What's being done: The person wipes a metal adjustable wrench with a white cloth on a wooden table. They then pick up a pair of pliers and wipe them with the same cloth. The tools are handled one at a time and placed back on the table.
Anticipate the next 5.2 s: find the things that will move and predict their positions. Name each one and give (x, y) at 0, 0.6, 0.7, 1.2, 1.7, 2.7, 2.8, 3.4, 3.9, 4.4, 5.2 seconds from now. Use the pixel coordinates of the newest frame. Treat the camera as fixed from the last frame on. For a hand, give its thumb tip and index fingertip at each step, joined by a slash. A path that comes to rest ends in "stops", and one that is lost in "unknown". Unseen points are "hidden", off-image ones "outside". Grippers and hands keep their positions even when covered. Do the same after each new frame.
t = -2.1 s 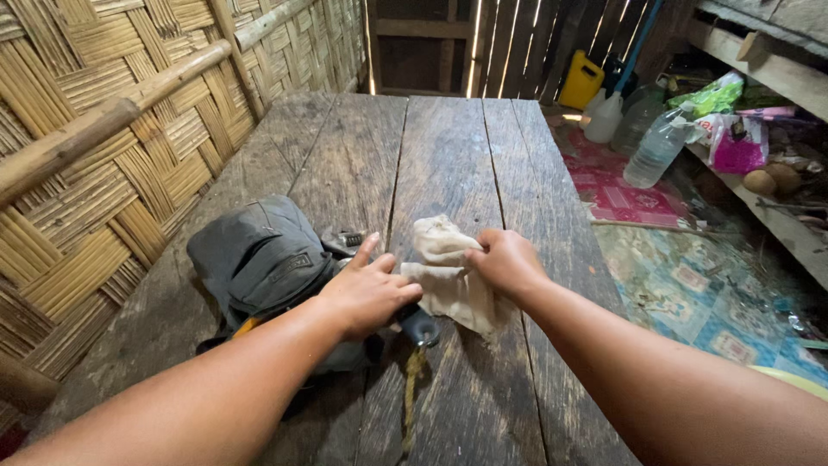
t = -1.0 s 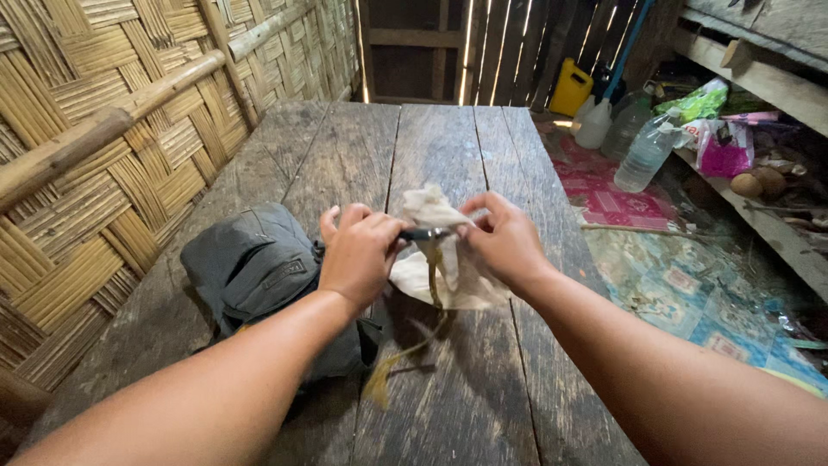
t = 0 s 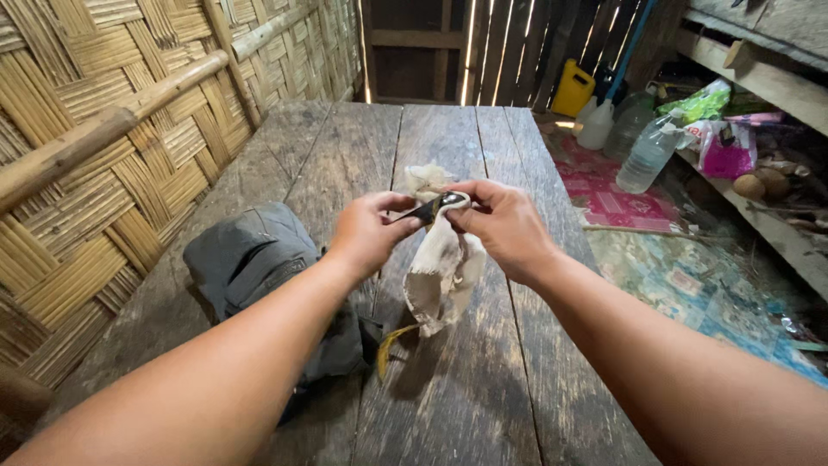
adjustable wrench with black handle and yellow cord: (409, 215) (395, 239) (396, 244) (398, 257) (409, 273) (422, 281) (422, 281) (416, 296) (427, 289) (418, 259) (425, 211)
white cloth: (442, 259) (440, 273) (441, 281) (446, 296) (447, 307) (444, 307) (440, 307) (435, 338) (439, 337) (431, 318) (438, 262)
left hand: (418, 222)/(412, 202) (378, 233)/(384, 252) (380, 236)/(389, 259) (375, 260)/(367, 258) (395, 274)/(414, 264) (407, 283)/(408, 288) (405, 283)/(409, 285) (383, 274)/(385, 285) (396, 274)/(403, 287) (398, 226)/(399, 232) (410, 189)/(399, 190)
right hand: (449, 213)/(441, 194) (453, 245)/(446, 221) (458, 253)/(450, 231) (468, 270)/(461, 250) (481, 297)/(465, 276) (445, 271)/(439, 267) (448, 274)/(444, 268) (453, 295)/(442, 301) (465, 300)/(441, 291) (453, 293)/(440, 266) (440, 206)/(429, 199)

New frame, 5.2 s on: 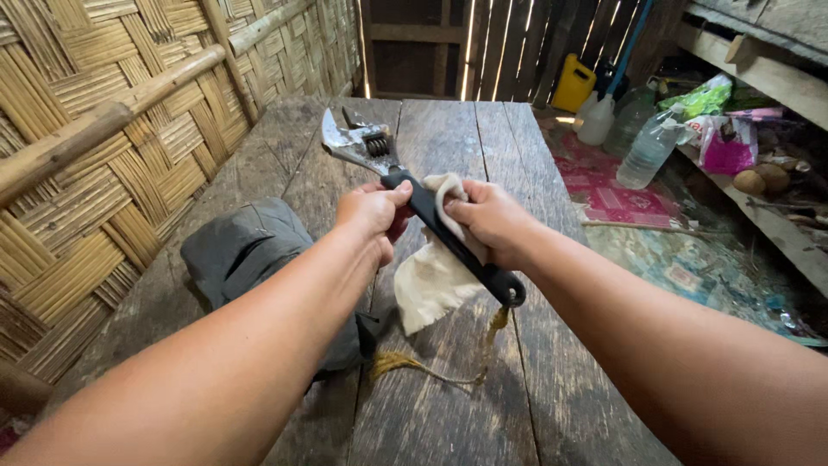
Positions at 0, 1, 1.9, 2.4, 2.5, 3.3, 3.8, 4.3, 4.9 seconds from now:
adjustable wrench with black handle and yellow cord: (424, 207) (430, 218) (441, 233) (417, 235) (417, 235) (416, 224) (414, 229) (414, 226) (407, 207)
white cloth: (437, 259) (445, 264) (463, 207) (462, 189) (461, 192) (464, 182) (459, 190) (460, 204) (460, 214)
left hand: (409, 184)/(398, 186) (420, 197)/(415, 199) (439, 209)/(438, 219) (425, 213)/(429, 212) (426, 213)/(431, 212) (424, 203)/(429, 199) (422, 207)/(427, 201) (425, 205)/(427, 195) (412, 220)/(438, 167)
right hand: (439, 202)/(429, 195) (446, 216)/(436, 213) (464, 162)/(462, 159) (465, 154)/(466, 148) (468, 153)/(472, 145) (468, 137)/(471, 129) (474, 137)/(473, 136) (469, 151)/(465, 148) (495, 162)/(482, 160)

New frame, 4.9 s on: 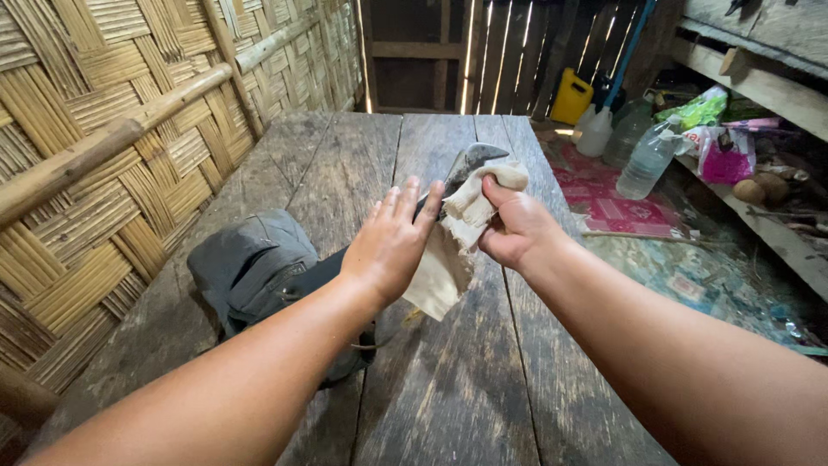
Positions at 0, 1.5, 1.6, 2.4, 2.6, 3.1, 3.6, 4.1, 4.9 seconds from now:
adjustable wrench with black handle and yellow cord: (408, 220) (368, 235) (370, 235) (359, 236) (359, 236) (358, 240) (359, 242) (357, 237) (356, 236)
white cloth: (459, 227) (471, 185) (469, 189) (440, 227) (436, 227) (439, 266) (441, 255) (431, 249) (427, 241)
left hand: (412, 233)/(436, 182) (383, 246)/(419, 220) (384, 241)/(415, 218) (376, 238)/(425, 218) (375, 239)/(425, 220) (383, 247)/(410, 224) (379, 246)/(405, 218) (379, 240)/(395, 220) (375, 240)/(403, 201)
right hand: (492, 176)/(479, 174) (449, 224)/(441, 198) (446, 220)/(439, 190) (465, 231)/(459, 228) (461, 216)/(440, 177) (422, 237)/(411, 216) (429, 247)/(413, 211) (426, 243)/(416, 198) (425, 237)/(418, 191)

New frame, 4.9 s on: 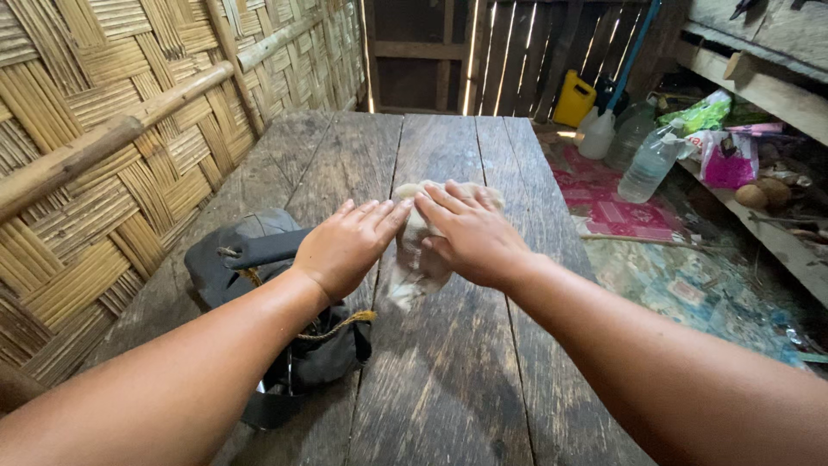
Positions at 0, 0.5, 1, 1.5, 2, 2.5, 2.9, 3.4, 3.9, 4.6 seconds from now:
adjustable wrench with black handle and yellow cord: (356, 237) (355, 237) (353, 238) (360, 243) (370, 238) (384, 216) (394, 212) (394, 211) (408, 215) (388, 220)
white cloth: (427, 243) (426, 242) (422, 243) (432, 277) (429, 275) (438, 257) (441, 255) (444, 247) (468, 211) (444, 261)
left hand: (375, 241)/(403, 203) (374, 240)/(396, 201) (373, 240)/(393, 209) (380, 256)/(403, 226) (362, 245)/(392, 215) (386, 224)/(356, 223) (384, 212)/(319, 166) (367, 184)/(366, 194) (367, 183)/(375, 207) (344, 198)/(348, 203)
right hand: (425, 239)/(419, 193) (429, 249)/(430, 189) (427, 251)/(426, 193) (443, 279)/(429, 224) (436, 277)/(437, 227) (443, 262)/(454, 211) (452, 264)/(463, 213) (455, 256)/(463, 205) (452, 229)/(454, 201) (456, 255)/(447, 232)

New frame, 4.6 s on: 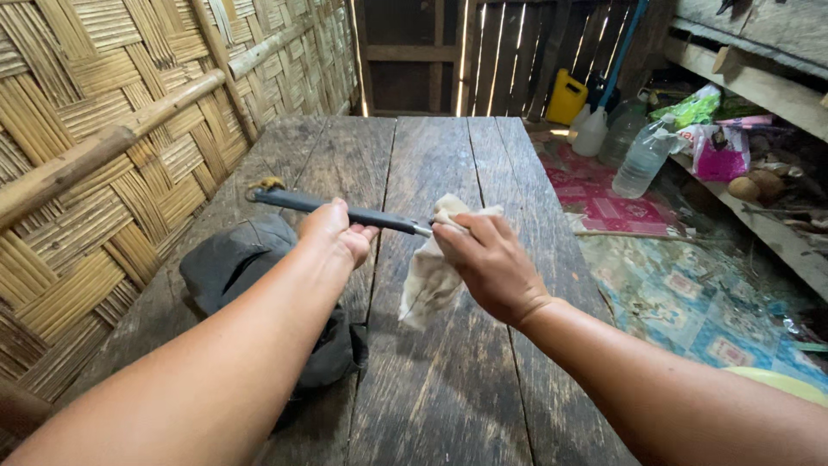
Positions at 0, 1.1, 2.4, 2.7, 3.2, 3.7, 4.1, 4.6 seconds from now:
adjustable wrench with black handle and yellow cord: (382, 220) (399, 221) (405, 207) (379, 199) (366, 206) (358, 201) (346, 197) (373, 197)
white cloth: (437, 259) (441, 305) (417, 292) (416, 274) (416, 271) (411, 254) (388, 241) (412, 260)
left hand: (338, 200)/(342, 205) (370, 201)/(338, 152) (416, 224)/(417, 227) (398, 207)/(399, 207) (385, 211)/(387, 212) (380, 207)/(379, 201) (368, 206)/(367, 199) (387, 215)/(388, 203)
right hand: (450, 253)/(440, 230) (425, 260)/(422, 257) (418, 246)/(432, 239) (426, 239)/(430, 219) (413, 238)/(418, 223) (419, 231)/(421, 200) (399, 260)/(397, 223) (418, 230)/(415, 226)

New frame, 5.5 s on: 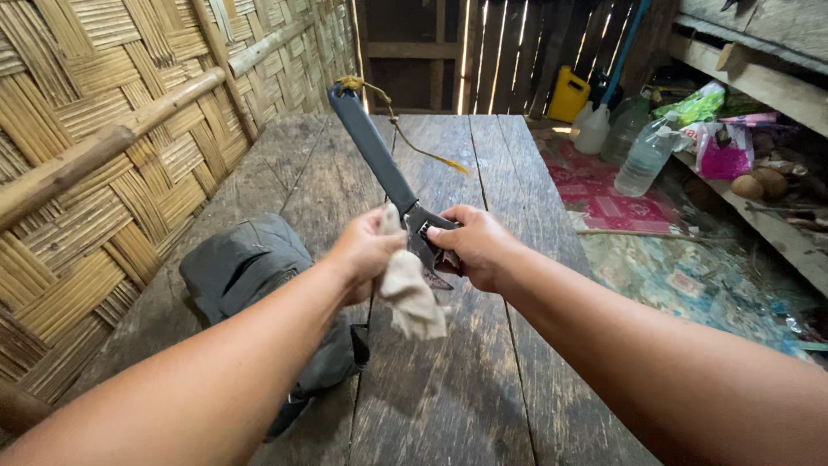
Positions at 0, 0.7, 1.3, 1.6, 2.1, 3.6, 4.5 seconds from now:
adjustable wrench with black handle and yellow cord: (400, 194) (385, 197) (373, 209) (383, 197) (396, 218) (383, 230) (383, 222)
white cloth: (408, 281) (388, 213) (380, 211) (357, 194) (377, 198) (340, 199) (372, 215)
left hand: (406, 232)/(408, 212) (368, 180)/(364, 156) (365, 168)/(355, 163) (364, 173)/(347, 158) (371, 222)/(398, 200) (329, 206)/(350, 166) (361, 230)/(389, 187)
right hand: (430, 231)/(431, 225) (426, 244)/(426, 235) (425, 250)/(424, 241) (429, 244)/(428, 236) (439, 254)/(439, 248) (430, 262)/(429, 258) (432, 255)/(429, 249)

